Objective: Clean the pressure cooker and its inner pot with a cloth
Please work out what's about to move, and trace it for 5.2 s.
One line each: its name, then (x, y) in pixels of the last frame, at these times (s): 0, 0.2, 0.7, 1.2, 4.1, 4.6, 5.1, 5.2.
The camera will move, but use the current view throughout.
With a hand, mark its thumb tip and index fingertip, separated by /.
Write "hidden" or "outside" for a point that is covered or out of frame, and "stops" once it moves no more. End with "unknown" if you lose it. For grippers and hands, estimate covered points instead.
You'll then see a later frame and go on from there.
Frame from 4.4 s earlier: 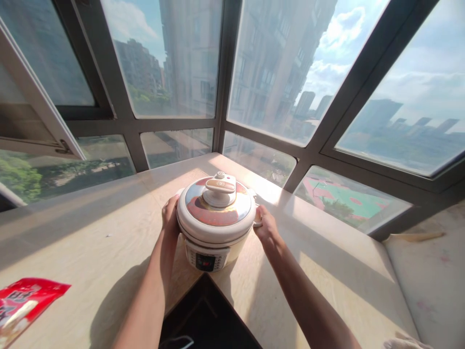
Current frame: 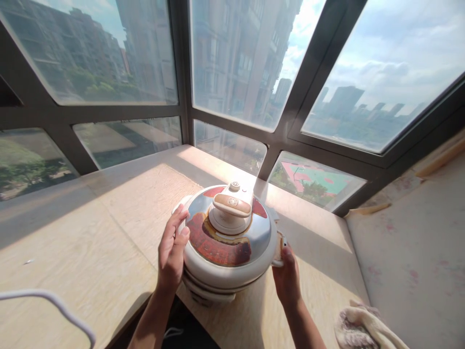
white pressure cooker body: (224, 276) (223, 277) (214, 275) (212, 271) (247, 277) stops
pressure cooker lid with handle: (229, 228) (229, 229) (224, 227) (222, 225) (263, 235) stops
left hand: (187, 227)/(187, 213) (187, 227)/(187, 213) (168, 224)/(177, 216) (181, 211)/(188, 207) (229, 195)/(225, 205) unknown
right hand: (283, 244)/(272, 232) (279, 244)/(271, 233) (279, 240)/(269, 230) (279, 244)/(264, 240) (259, 206)/(259, 209) (259, 201)/(264, 208) (260, 200)/(266, 204) (260, 200)/(266, 204)

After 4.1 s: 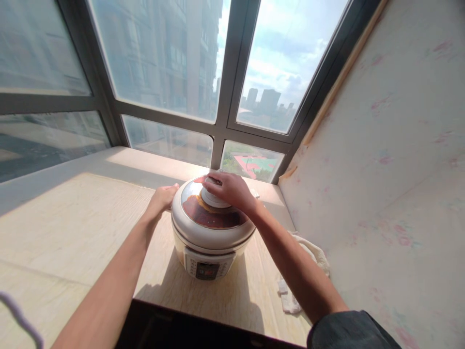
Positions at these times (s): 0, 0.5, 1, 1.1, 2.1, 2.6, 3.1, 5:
pressure cooker lid with handle: (214, 206) (214, 205) (215, 206) (214, 206) (205, 204) (233, 171) (269, 162) (263, 201)
right hand: (205, 182)/(207, 186) (205, 178)/(211, 184) (206, 177)/(213, 182) (206, 177)/(213, 181) (209, 182)/(218, 183) (244, 147)/(251, 158) (276, 144)/(282, 153) (259, 192)/(262, 191)

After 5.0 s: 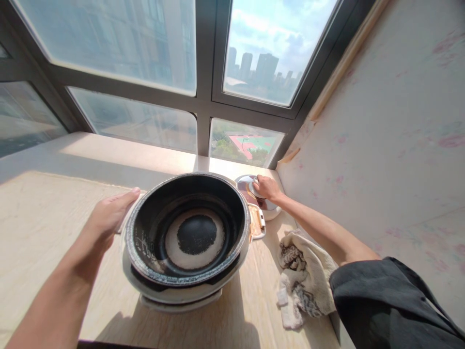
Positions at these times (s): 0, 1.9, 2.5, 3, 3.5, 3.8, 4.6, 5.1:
white pressure cooker body: (187, 273) (185, 278) (179, 283) (182, 282) (182, 282) (184, 283) (193, 276) (192, 281)
pressure cooker lid with handle: (259, 195) (268, 231) stops
left hand: (145, 192)/(145, 198) (140, 194)/(144, 207) (137, 194)/(140, 211) (137, 193)/(140, 211) (137, 193)/(136, 214) (137, 193)/(136, 212) (132, 195)/(143, 206) (132, 203)/(143, 210)
right hand: (255, 183)/(258, 180) (232, 204)/(232, 188) (239, 198)/(236, 193) (241, 196)/(237, 191) (238, 196)/(238, 197) (236, 196)/(234, 190) stops

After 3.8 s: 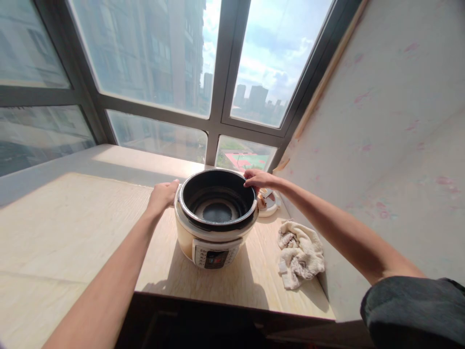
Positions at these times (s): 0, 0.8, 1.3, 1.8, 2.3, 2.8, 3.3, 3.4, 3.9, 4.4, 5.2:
white pressure cooker body: (216, 236) (220, 235) (203, 208) stops
dark metal inner pot: (219, 199) (222, 199) (222, 200) (222, 199) (223, 198) (240, 178) (389, 203) (405, 226) (346, 282) (306, 279) (283, 258)
left hand: (179, 181)/(177, 194) (175, 182)/(178, 192) (176, 187)/(180, 194) (183, 191)/(190, 183) (183, 191)/(189, 181) (193, 146)/(190, 143) (277, 149)/(280, 139) (288, 169)/(294, 157) (285, 234)/(289, 220) (260, 246)/(260, 234) (241, 237)/(241, 227)
right hand: (246, 187)/(244, 183) (244, 188)/(244, 185) (244, 187)/(243, 185) (244, 186)/(243, 184) (244, 187)/(243, 184) (262, 159)/(261, 154) (365, 170)/(363, 159) (372, 188)/(371, 177) (344, 244)/(342, 235) unknown

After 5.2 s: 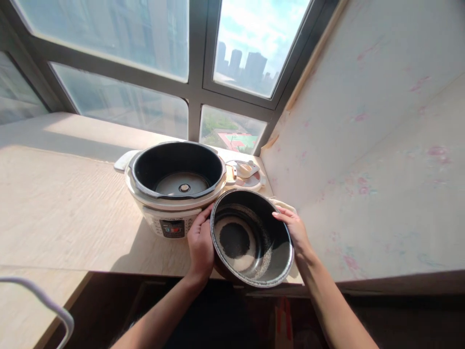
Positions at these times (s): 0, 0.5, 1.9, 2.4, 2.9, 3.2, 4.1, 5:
dark metal inner pot: (251, 238) (243, 233) (243, 229) (245, 227) (245, 227) (246, 228) (244, 228) hidden
stained off-white cloth: (286, 207) (286, 207) (286, 207) (286, 207) (302, 261) (328, 231) (248, 244) (233, 239)
left hand: (212, 217)/(214, 206) (204, 215)/(207, 204) (205, 219)/(208, 211) (218, 229)/(205, 213) (220, 232)/(208, 212) (220, 233)/(219, 217) (217, 237)/(215, 214) unknown
right hand: (271, 213)/(270, 207) (264, 209)/(263, 205) (279, 201)/(276, 198) (265, 228)/(264, 226) (297, 246)/(291, 233) (331, 222)/(330, 202) (244, 250)/(236, 252) (221, 224)/(219, 221)

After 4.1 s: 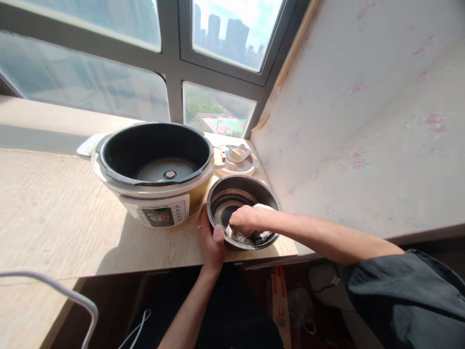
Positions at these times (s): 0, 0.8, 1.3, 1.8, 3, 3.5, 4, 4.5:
dark metal inner pot: (243, 212) hidden hidden (244, 214) (252, 218) stops
stained off-white cloth: (251, 229) (234, 224) (249, 218) (235, 198) (261, 234) (251, 230) (245, 228) (262, 211)
right hand: (244, 233)/(236, 236) (218, 211)/(215, 209) (228, 221)/(213, 215) (225, 191)/(218, 189) (234, 217)/(231, 219) (248, 217)/(243, 216) (226, 225)/(226, 217) (246, 225)/(246, 229)

